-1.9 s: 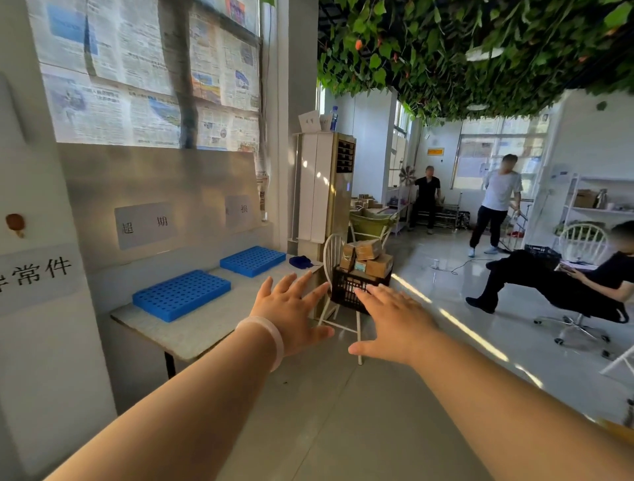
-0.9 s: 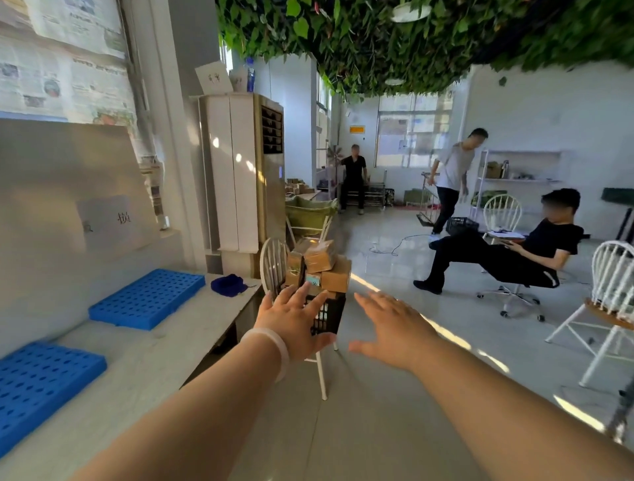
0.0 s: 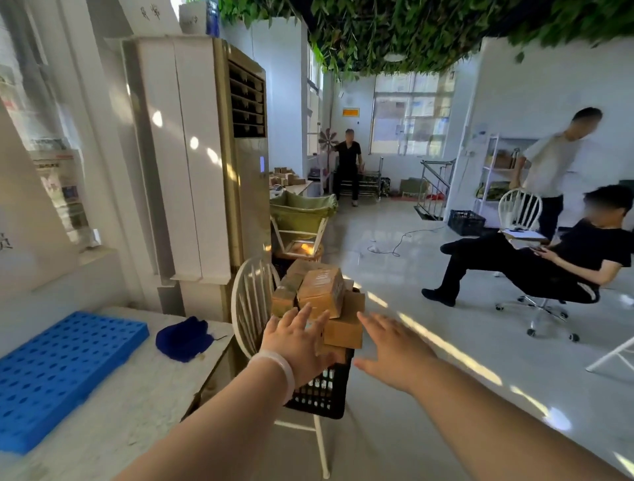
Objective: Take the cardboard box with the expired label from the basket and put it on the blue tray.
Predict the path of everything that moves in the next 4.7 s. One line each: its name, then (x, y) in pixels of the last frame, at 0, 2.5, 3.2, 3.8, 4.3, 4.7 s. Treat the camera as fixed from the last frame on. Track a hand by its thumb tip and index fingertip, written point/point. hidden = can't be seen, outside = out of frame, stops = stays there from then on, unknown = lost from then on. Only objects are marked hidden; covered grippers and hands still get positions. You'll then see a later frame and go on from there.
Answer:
small cardboard box with blue expired note and handwritten number: (321, 292) (313, 244) (303, 251) (213, 277) (30, 359) outside
left hand: (340, 350)/(329, 305) (325, 250)/(297, 242) (304, 256)/(291, 232) (225, 286)/(194, 264) (46, 371)/outside outside
right hand: (350, 355)/(359, 305) (326, 246)/(322, 241) (310, 255)/(308, 233) (220, 279)/(213, 258) (41, 362)/(29, 332) outside

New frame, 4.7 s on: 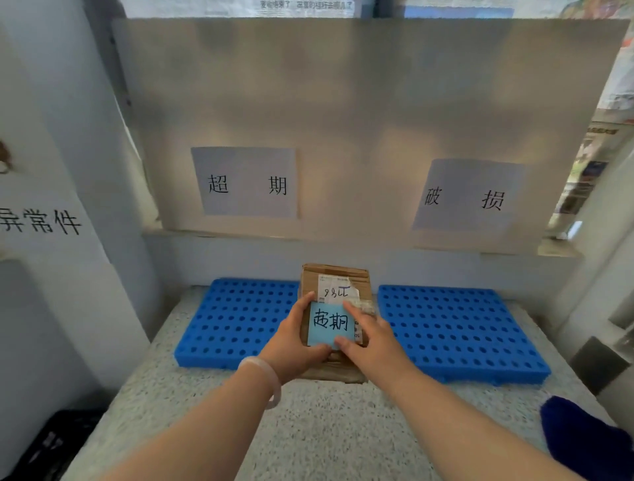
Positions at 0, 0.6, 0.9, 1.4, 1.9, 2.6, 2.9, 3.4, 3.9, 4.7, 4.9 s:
small cardboard box with blue expired note and handwritten number: (336, 319) (266, 299) (235, 299) (222, 295) (224, 282) (222, 283) (222, 283) hidden hidden hidden hidden
left hand: (332, 345)/(317, 293) (260, 315)/(247, 277) (223, 311)/(219, 279) (208, 308)/(206, 278) (212, 294)/(209, 264) (235, 303)/(235, 264) (291, 338)/(297, 286) outside unknown
right hand: (335, 335)/(343, 298) (263, 304)/(273, 276) (228, 302)/(241, 278) (214, 301)/(226, 279) (216, 289)/(228, 269) (225, 314)/(248, 274) (276, 353)/(307, 304) outside unknown

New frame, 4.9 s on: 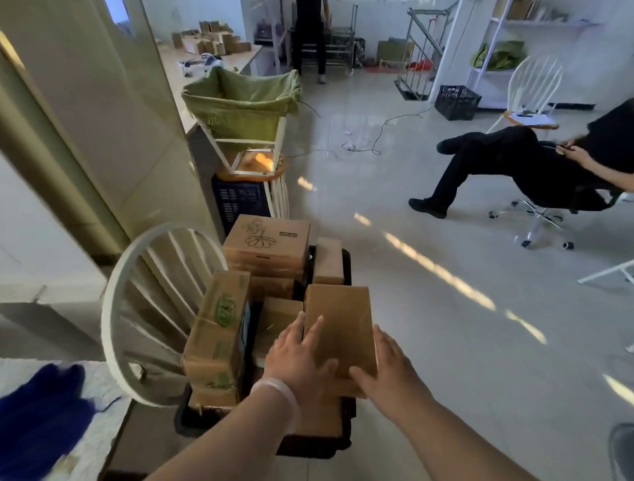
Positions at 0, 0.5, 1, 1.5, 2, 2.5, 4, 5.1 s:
tall plain cardboard box with blue expired note: (339, 334) (339, 332) (339, 274) (316, 267) (222, 299) outside hidden hidden
left hand: (336, 355)/(321, 309) (353, 346)/(327, 313) (372, 280)/(314, 250) (351, 278)/(268, 270) (220, 337)/(138, 329) outside unknown
right hand: (349, 362)/(377, 319) (350, 346)/(368, 312) (383, 270)/(379, 252) (358, 268)/(344, 246) (268, 310)/(279, 245) outside unknown

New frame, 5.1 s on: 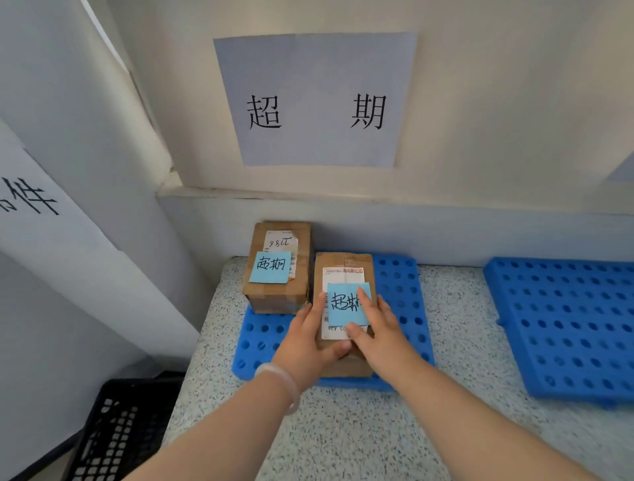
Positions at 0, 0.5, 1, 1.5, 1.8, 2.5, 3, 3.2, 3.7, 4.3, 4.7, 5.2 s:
tall plain cardboard box with blue expired note: (345, 311) (346, 304) (336, 268) (333, 260) (326, 263) stops
left hand: (351, 338)/(323, 288) (352, 379)/(338, 332) (333, 321)/(327, 280) (332, 313)/(322, 268) (361, 345)/(353, 285) outside unknown
right hand: (347, 321)/(357, 285) (347, 384)/(366, 325) (337, 334)/(344, 280) (329, 326)/(341, 269) (353, 367)/(370, 297) outside unknown

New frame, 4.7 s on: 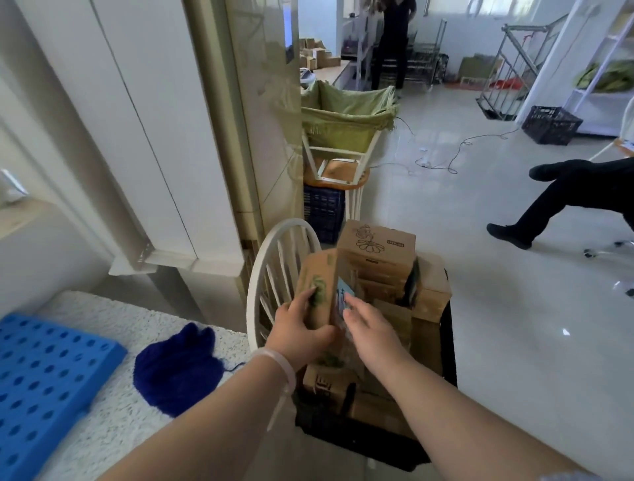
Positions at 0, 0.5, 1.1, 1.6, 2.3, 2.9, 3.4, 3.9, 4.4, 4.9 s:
flat green-printed cardboard box with blue expired note: (327, 298) (310, 331) (180, 443) outside outside outside outside outside outside outside
left hand: (338, 327)/(317, 285) (308, 387)/(274, 338) outside outside unknown
right hand: (345, 304)/(345, 288) (325, 346)/(334, 299) outside/(175, 425) outside unknown

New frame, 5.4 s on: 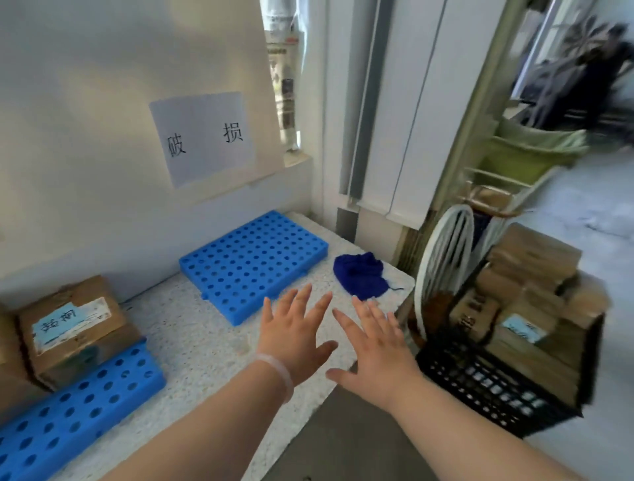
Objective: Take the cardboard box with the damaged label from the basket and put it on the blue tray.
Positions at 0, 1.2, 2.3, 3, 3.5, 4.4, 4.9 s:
small cardboard box with blue damaged note: (530, 315) (530, 315) (548, 295) (608, 321) (583, 327) (410, 298) (372, 318)
left hand: (339, 335)/(330, 284) (594, 349)/(584, 307) (559, 303)/(540, 270) outside/(571, 278) (559, 310)/(536, 284) (398, 308)/(379, 314) (378, 346)/(344, 314)
right hand: (325, 361)/(337, 300) (610, 362)/(627, 329) (571, 292)/(579, 291) outside (631, 353)/outside (428, 331)/(465, 269) (382, 349)/(408, 276)

